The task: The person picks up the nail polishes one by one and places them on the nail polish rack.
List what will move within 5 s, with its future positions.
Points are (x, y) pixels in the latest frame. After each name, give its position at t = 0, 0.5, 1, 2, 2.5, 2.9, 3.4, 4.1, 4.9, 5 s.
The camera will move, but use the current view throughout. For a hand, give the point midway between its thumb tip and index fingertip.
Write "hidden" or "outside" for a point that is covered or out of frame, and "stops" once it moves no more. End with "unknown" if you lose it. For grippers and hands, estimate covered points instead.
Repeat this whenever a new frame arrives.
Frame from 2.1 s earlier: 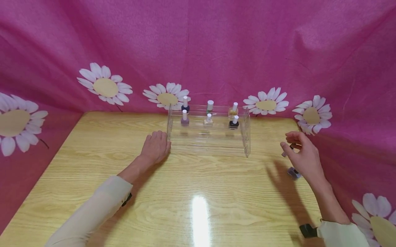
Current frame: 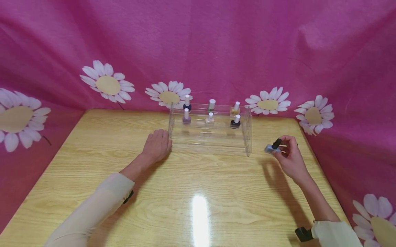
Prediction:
blue nail polish bottle with black cap: (273, 147) (238, 138) (213, 131) (186, 127) (185, 128) (185, 130) stops
right hand: (275, 145) (241, 135) (217, 129) (191, 126) (189, 127) (189, 129) (190, 131) (201, 129) (254, 123) (262, 124)

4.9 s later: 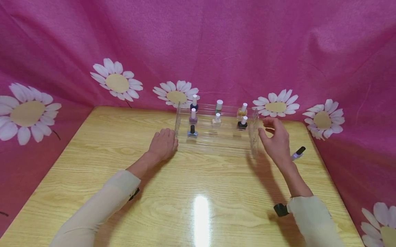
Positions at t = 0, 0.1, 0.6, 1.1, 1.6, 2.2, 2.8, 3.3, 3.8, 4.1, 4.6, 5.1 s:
purple nail polish bottle with black cap: (298, 153) (298, 153) (298, 153) (298, 153) (300, 153) (298, 149) (272, 135) (247, 131) (228, 130) (222, 131) (218, 132) (217, 133)
right hand: (261, 125) (270, 126) (299, 142) (297, 149) (299, 150) (297, 144) (272, 133) (248, 130) (230, 129) (225, 130) (220, 131) (219, 132)

